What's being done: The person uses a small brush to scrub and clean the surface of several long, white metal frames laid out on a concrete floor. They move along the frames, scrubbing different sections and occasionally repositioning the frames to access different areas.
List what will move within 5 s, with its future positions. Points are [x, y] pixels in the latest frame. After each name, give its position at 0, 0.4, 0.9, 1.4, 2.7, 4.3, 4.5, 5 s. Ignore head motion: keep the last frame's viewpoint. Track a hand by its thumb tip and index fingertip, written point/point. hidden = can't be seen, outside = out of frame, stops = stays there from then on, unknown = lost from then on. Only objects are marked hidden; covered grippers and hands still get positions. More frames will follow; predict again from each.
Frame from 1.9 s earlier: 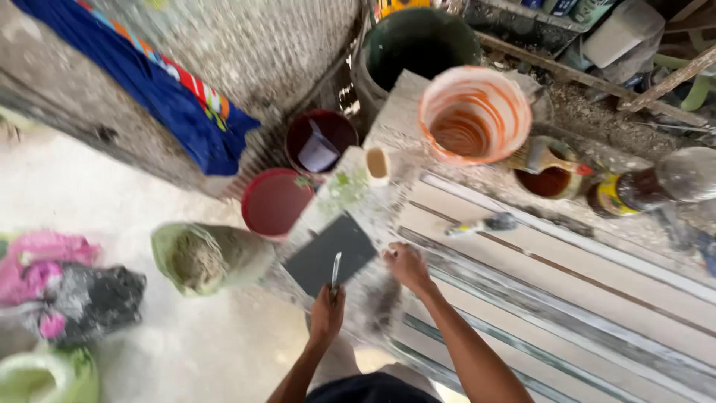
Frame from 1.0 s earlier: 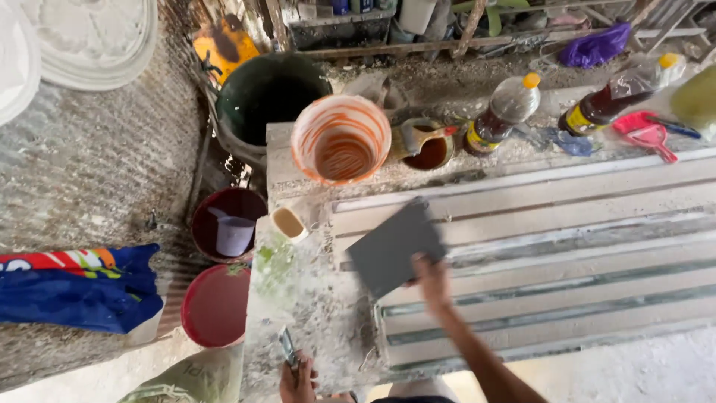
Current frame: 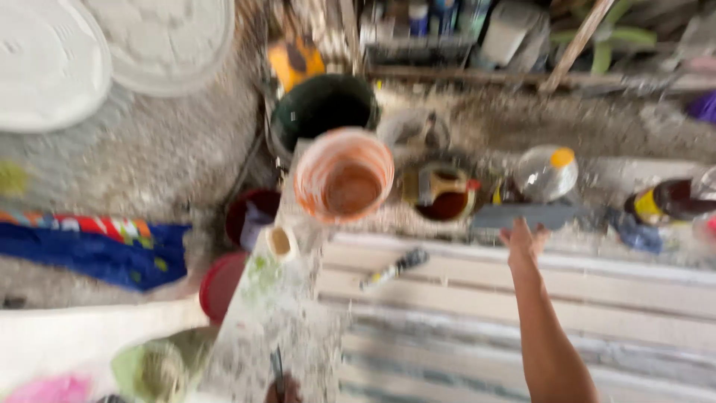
red-handled putty knife: [279, 375] [290, 388] [266, 382] [273, 382] [245, 394] [265, 383] [257, 383] [266, 372]
putty knife with yellow-gray handle: [394, 269] [394, 269] [281, 358] [250, 397] [255, 367] [250, 384] [260, 347] [530, 282]
left hand: [289, 380]/[288, 375] [295, 396]/[297, 394] [264, 392]/outside [276, 396]/outside outside outside outside outside
right hand: [517, 220]/[529, 223] [387, 274]/[389, 264] [280, 386]/[284, 353] outside/[240, 400] [240, 397]/[250, 371] outside/[248, 386] [251, 378]/[269, 354] [517, 285]/[518, 284]

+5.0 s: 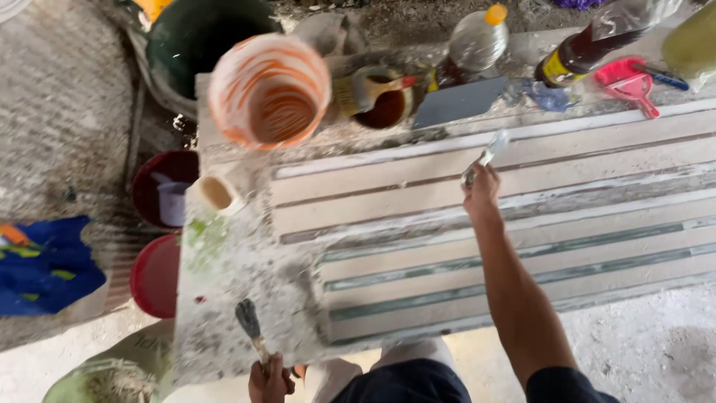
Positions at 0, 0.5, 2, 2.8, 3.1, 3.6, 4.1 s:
red-handled putty knife: [255, 334] hidden [491, 343] [395, 341] [431, 340] [370, 356] [356, 364]
putty knife with yellow-gray handle: [484, 159] [524, 93] [520, 114] stops
right hand: [474, 165]/[474, 165] [516, 107]/[520, 106] [488, 354]/[489, 347] [408, 357]/[390, 333] [441, 354]/[417, 340] [392, 365]/[378, 347] [378, 373]/[374, 354]

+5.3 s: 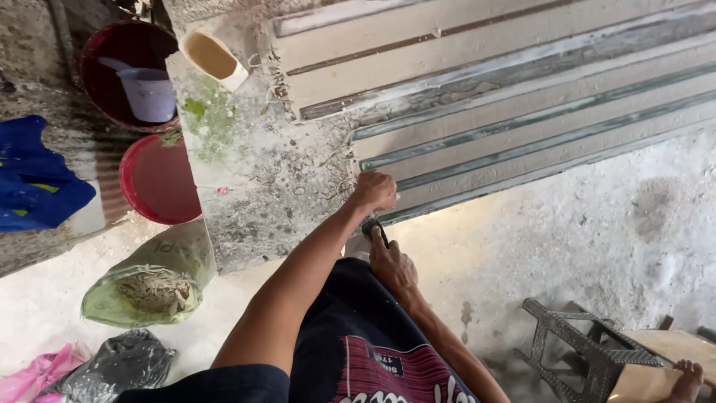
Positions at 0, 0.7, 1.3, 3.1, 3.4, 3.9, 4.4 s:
red-handled putty knife: [377, 232] [378, 235] [383, 214] [369, 188] [374, 180] [400, 213] [396, 204]
left hand: [393, 197]/[383, 200] [389, 195]/[383, 194] [390, 202]/[381, 202] [395, 167]/[381, 171] [392, 177]/[378, 170] [360, 208]/[341, 194] [352, 196]/[345, 206]
right hand: [372, 251]/[377, 230] [372, 250]/[377, 229] [368, 229]/[370, 215] [364, 205]/[369, 182] [364, 194]/[369, 176] [398, 227]/[401, 210] [393, 215]/[398, 198]

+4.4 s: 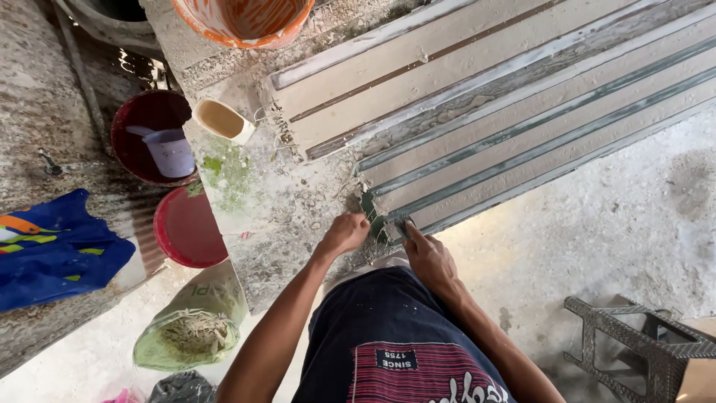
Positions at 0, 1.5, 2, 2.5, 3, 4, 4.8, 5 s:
red-handled putty knife: [406, 228] [368, 185] [366, 195] [366, 186] [375, 223] [419, 238] [462, 249] [451, 250]
left hand: [364, 222]/[359, 233] [386, 167]/[380, 178] [393, 163]/[379, 175] [385, 164]/[373, 169] [358, 172]/[351, 178] [371, 179]/[353, 172] [360, 215]/[343, 224] [350, 212]/[341, 223]
right hand: [405, 240]/[408, 222] [363, 202]/[366, 182] [365, 212]/[364, 185] [362, 207]/[363, 184] [371, 236]/[375, 214] [416, 251]/[420, 231] [459, 257]/[463, 244] [448, 262]/[451, 249]

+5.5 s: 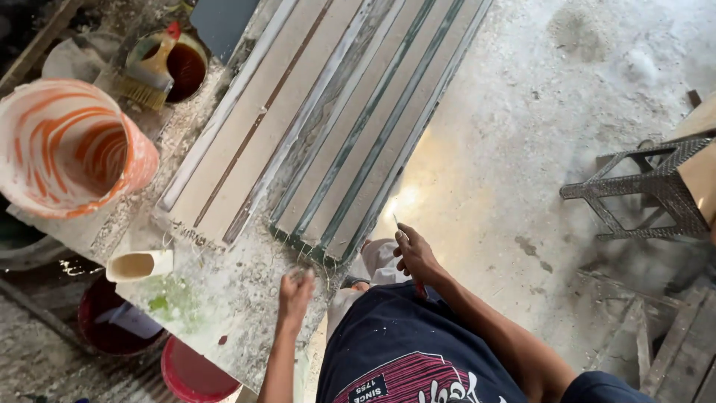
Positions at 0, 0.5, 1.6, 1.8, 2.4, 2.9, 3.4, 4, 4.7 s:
red-handled putty knife: [403, 237] [373, 252] [474, 96] [501, 78] outside outside outside outside outside
left hand: [310, 270]/[303, 270] [314, 254]/[314, 258] unknown
right hand: [398, 235]/[400, 225] [377, 234]/[372, 235] [482, 61]/[471, 66] [502, 18]/[489, 31] outside outside outside outside outside

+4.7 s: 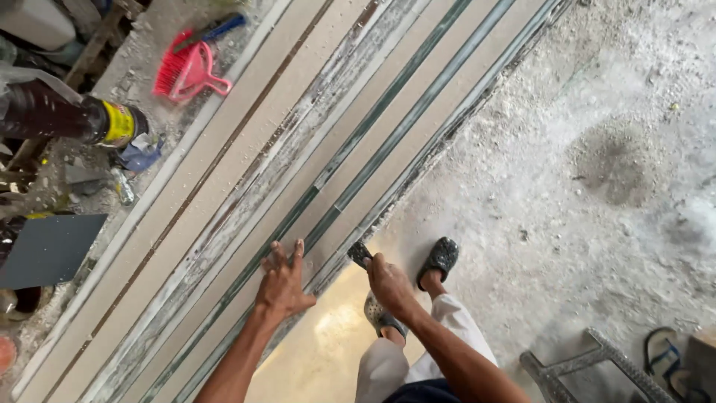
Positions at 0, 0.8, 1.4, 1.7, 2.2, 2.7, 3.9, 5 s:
red-handled putty knife: [365, 260] [314, 311] outside [371, 319] [419, 221] [574, 65] outside outside
left hand: [310, 297]/[293, 236] [308, 304]/[290, 241] [305, 306]/[288, 245] [313, 299]/[294, 244] [361, 244]/[351, 189] [351, 242]/[338, 193] unknown
right hand: [378, 254]/[386, 256] [310, 317]/[313, 306] outside [379, 341]/[382, 324] [430, 238]/[422, 224] [547, 95]/[543, 82] outside outside

